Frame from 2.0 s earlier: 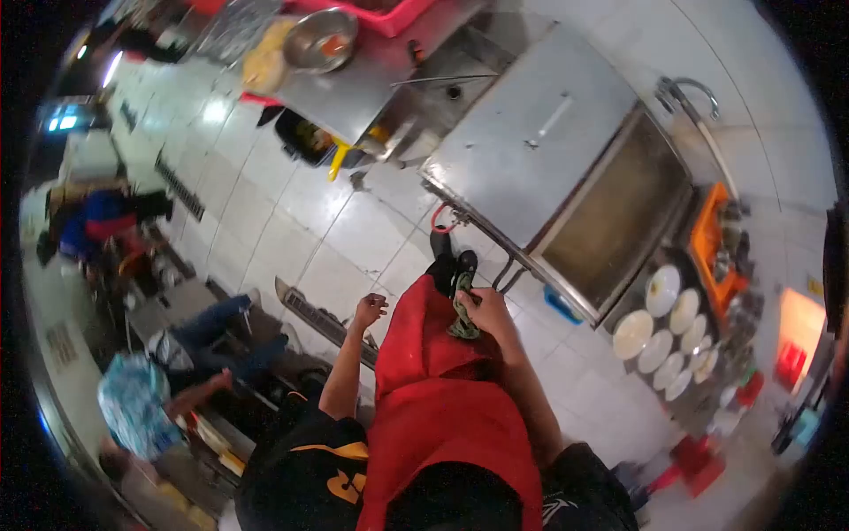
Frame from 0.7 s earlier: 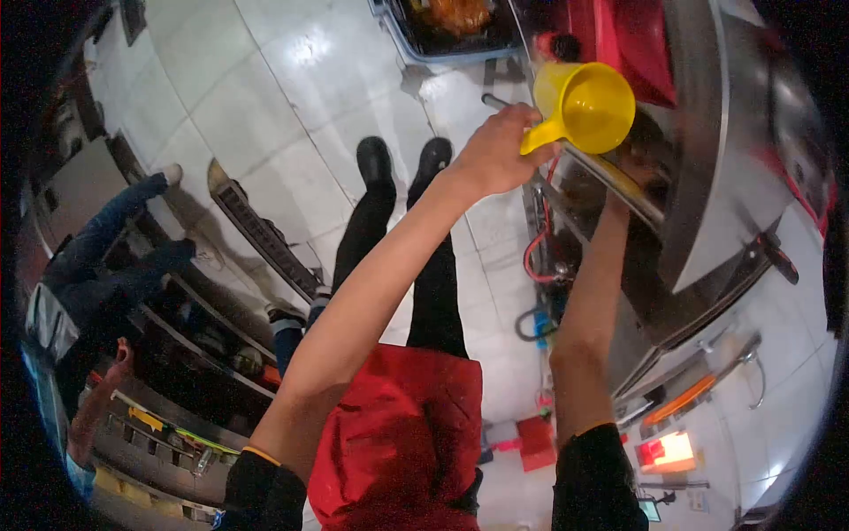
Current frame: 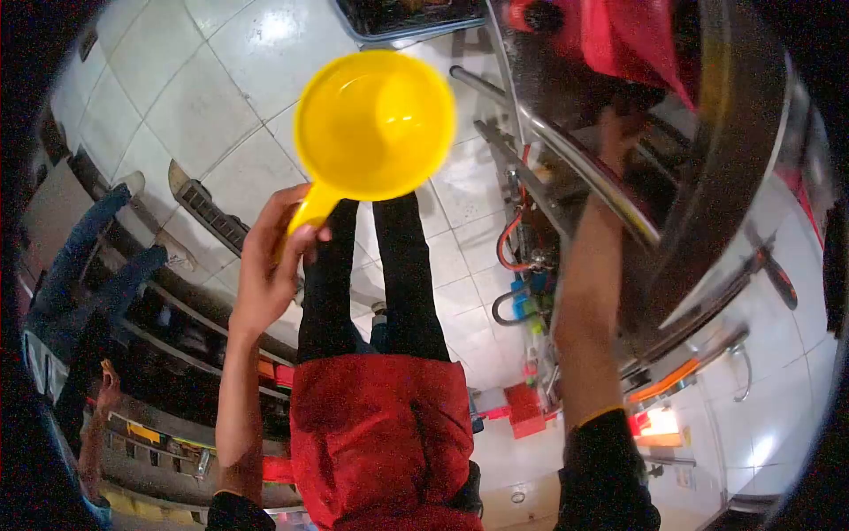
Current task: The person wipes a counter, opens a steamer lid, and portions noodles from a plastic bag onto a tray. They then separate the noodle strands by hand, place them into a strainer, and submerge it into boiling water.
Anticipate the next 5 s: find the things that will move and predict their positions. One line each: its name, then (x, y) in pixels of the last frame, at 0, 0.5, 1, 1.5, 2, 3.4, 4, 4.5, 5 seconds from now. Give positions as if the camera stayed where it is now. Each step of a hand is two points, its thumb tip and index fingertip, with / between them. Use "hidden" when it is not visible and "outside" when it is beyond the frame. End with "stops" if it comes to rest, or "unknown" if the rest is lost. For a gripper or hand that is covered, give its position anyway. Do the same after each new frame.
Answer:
green cleaning cloth: (631, 98) (536, 139) (534, 82) (486, 25) outside (470, 83) (514, 134) (511, 139) (331, 342)
yellow plastic scoop: (371, 130) (367, 164) (267, 207) (276, 214) (308, 210) (547, 9) (584, 93) (552, 84) (552, 84)
left hand: (313, 224)/(319, 192) (328, 249)/(333, 221) (268, 284)/(270, 262) (272, 291)/(273, 266) (294, 285)/(295, 263) (439, 31)/(440, 15) (509, 109)/(512, 95) (381, 89)/(385, 80) (268, 317)/(266, 320)
right hand: (618, 91)/(629, 81) (547, 144)/(569, 137) (535, 94)/(540, 70) (486, 37)/outside outside (493, 123)/(510, 97) (559, 140)/(583, 123) (559, 144)/(570, 133) (381, 368)/(370, 343)

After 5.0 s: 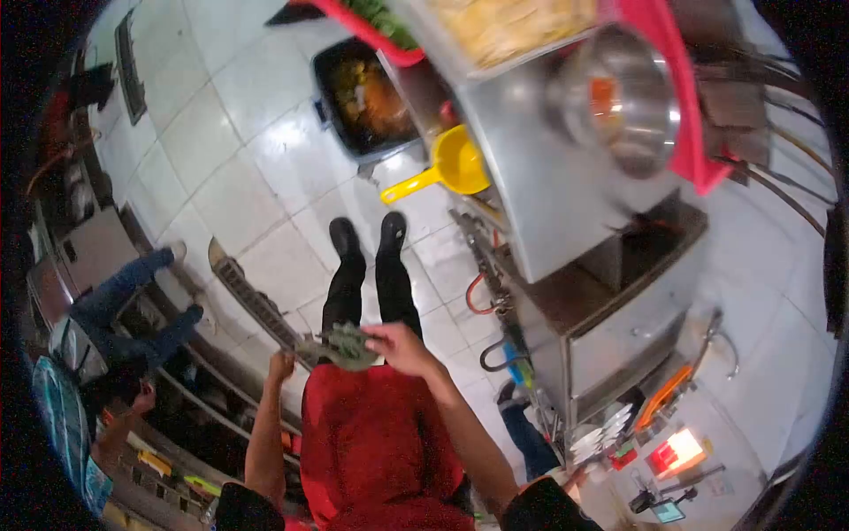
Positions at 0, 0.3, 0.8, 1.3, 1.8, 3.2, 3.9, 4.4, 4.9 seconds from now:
green cleaning cloth: (341, 346) (556, 273) (499, 240) (602, 232) (610, 230) stops
rectangular steel steamer lid: (637, 323) (637, 323) (637, 323) (637, 323) (637, 323) (637, 323) (637, 323) (637, 323) (646, 377)
left hand: (294, 356)/(291, 360) (301, 348)/(304, 347) (329, 334)/(327, 325) (310, 334)/(304, 326) (273, 322)/(274, 316) (392, 378)/(385, 369) (359, 429)/(356, 424) (446, 425)/(443, 415) (408, 421)/(407, 413)
right hand: (369, 341)/(363, 328) (628, 316)/(632, 284) (522, 312)/(511, 279) (659, 322)/(678, 302) (399, 393)/(391, 392) (451, 415)/(446, 415) (632, 400)/(630, 390) (676, 323)/(667, 316) (668, 373)/(664, 372)

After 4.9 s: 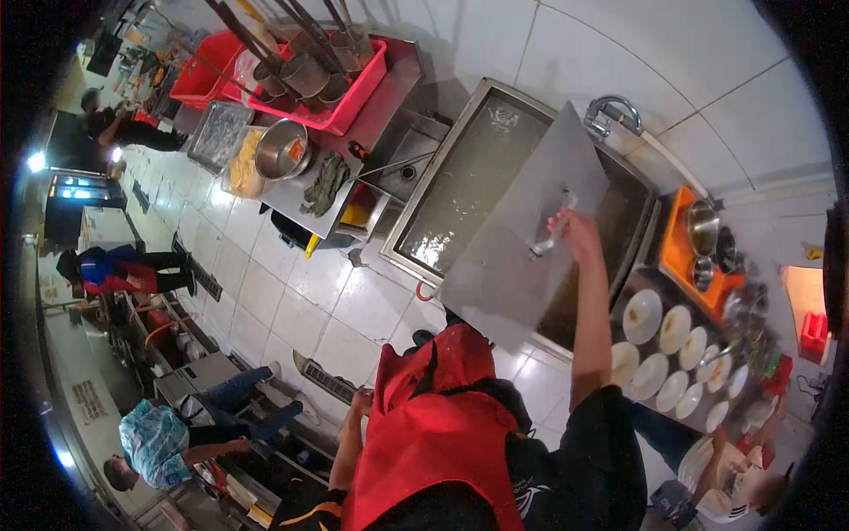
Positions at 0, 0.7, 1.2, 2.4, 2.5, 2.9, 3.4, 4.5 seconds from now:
rectangular steel steamer lid: (537, 235) (527, 229) (513, 171) (449, 183) (424, 196) (302, 195) (361, 75) hidden
left hand: (375, 389)/(379, 387) (374, 368)/(377, 368) (376, 392)/(377, 392) (377, 386)/(378, 385) (376, 385)/(377, 384) (370, 374)/(369, 370) (366, 382)/(366, 378) (298, 290)/(303, 292)
right hand: (563, 208)/(559, 213) (526, 211)/(525, 217) (513, 158)/(527, 155) (452, 191)/(460, 181) (427, 212)/(433, 206) (363, 208)/(347, 202) (421, 59)/(405, 51) unknown

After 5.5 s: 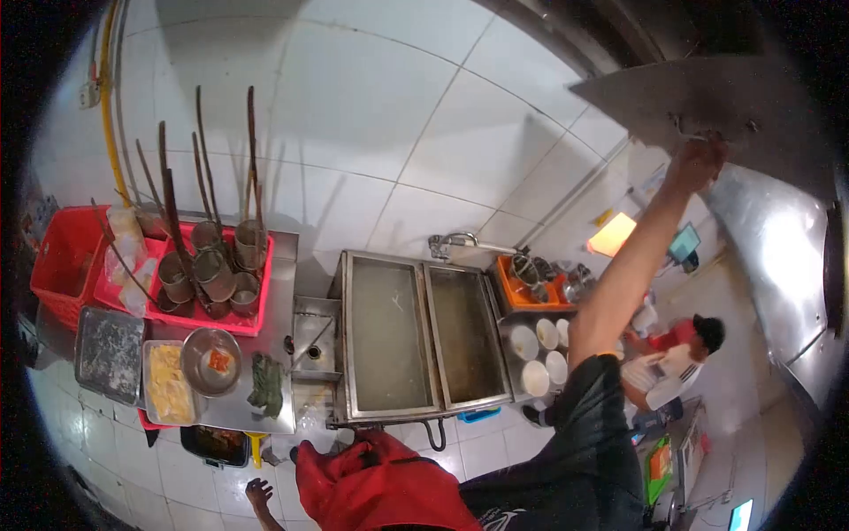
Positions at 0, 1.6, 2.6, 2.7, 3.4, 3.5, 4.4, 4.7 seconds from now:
clear plastic noodle bag: (121, 261) (121, 261) (121, 261) (121, 261) (121, 261) (121, 261) (116, 264) (114, 310)
left hand: (256, 479)/(259, 478) (347, 513)/(345, 515) outside (207, 526)/(209, 524) (95, 405)/(99, 403) (81, 373)/(84, 371) (104, 274)/(104, 274) (99, 338)/(100, 335)
right hand: (708, 140)/(719, 133) (535, 278)/(531, 271) (262, 497)/(260, 489) (246, 493)/(244, 485) (156, 425)/(156, 422) (156, 421)/(157, 419) (124, 402)/(130, 403) (115, 400)/(121, 404)

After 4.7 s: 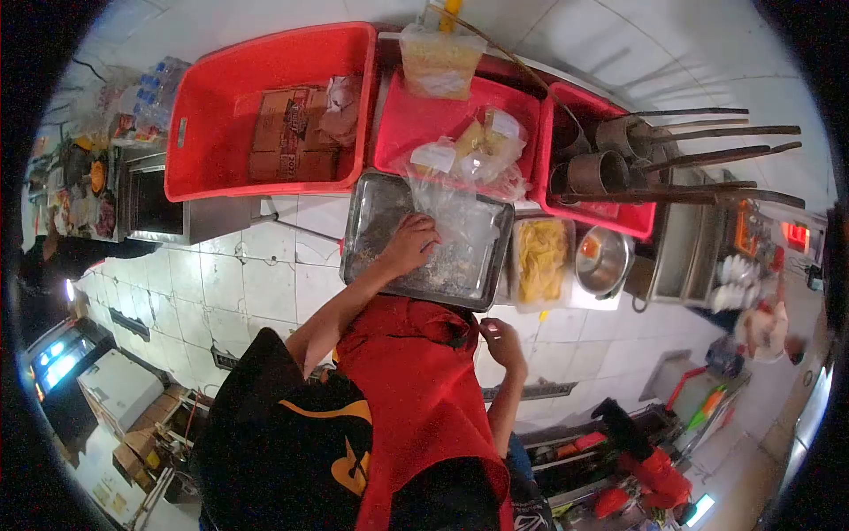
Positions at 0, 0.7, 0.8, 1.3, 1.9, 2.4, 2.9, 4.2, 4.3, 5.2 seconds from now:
clear plastic noodle bag: (438, 190) (506, 177) (515, 222) (431, 240) (442, 259) (483, 288) (523, 365) hidden hidden hidden
portion of yellow noodles: hidden hidden hidden (428, 270) (442, 250) (455, 232) (458, 241) (432, 246) (432, 250) (419, 252)
left hand: (432, 244)/(435, 240) (433, 203)/(443, 211) (437, 239)/(446, 243) (409, 273)/(406, 269) (401, 228)/(404, 231) (428, 251)/(431, 235) (455, 258)/(472, 237) (419, 245)/(403, 242) (419, 247)/(403, 245) (410, 243)/(409, 229)
right hand: (482, 326)/(483, 323) (462, 271)/(475, 243) (451, 271)/(467, 230) (431, 290)/(432, 299) (457, 265)/(456, 272) (515, 286)/(516, 283) (557, 394)/(567, 385) (467, 289)/(472, 280) (446, 265)/(455, 254) (433, 267)/(438, 257)

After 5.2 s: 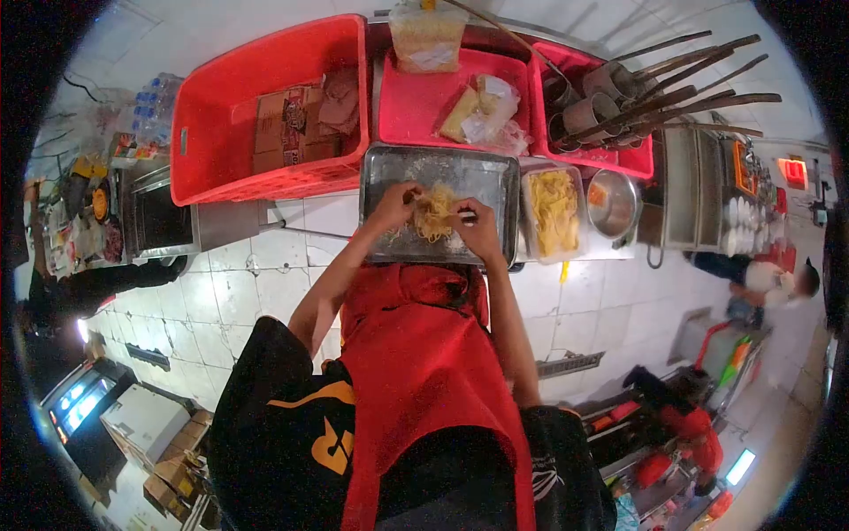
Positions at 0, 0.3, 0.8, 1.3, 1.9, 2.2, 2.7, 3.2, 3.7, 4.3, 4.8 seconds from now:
portion of yellow noodles: (434, 212) (440, 209) (436, 210) (439, 213) (548, 200) (653, 124) (600, 111) stops
clear plastic noodle bag: (475, 122) (475, 122) (475, 122) (475, 122) (475, 122) (475, 122) (475, 122) (472, 119) (465, 122) (449, 228) (460, 217)
left hand: (423, 206)/(421, 193) (428, 202)/(426, 192) (419, 208)/(426, 185) (407, 211)/(424, 187) (402, 192)/(403, 179) (402, 176)/(405, 169) (420, 198)/(421, 191) (512, 149)/(513, 125) (477, 143)/(476, 131) (445, 239)/(446, 200) (452, 233)/(454, 221)
right hand: (450, 222)/(454, 212) (454, 209)/(461, 195) (454, 224)/(464, 196) (457, 230)/(468, 192) (543, 196)/(553, 180) (638, 119)/(645, 111) (619, 162)/(619, 155) (477, 273)/(480, 264) (487, 255)/(491, 242) (470, 234)/(470, 226) (483, 228)/(483, 212)

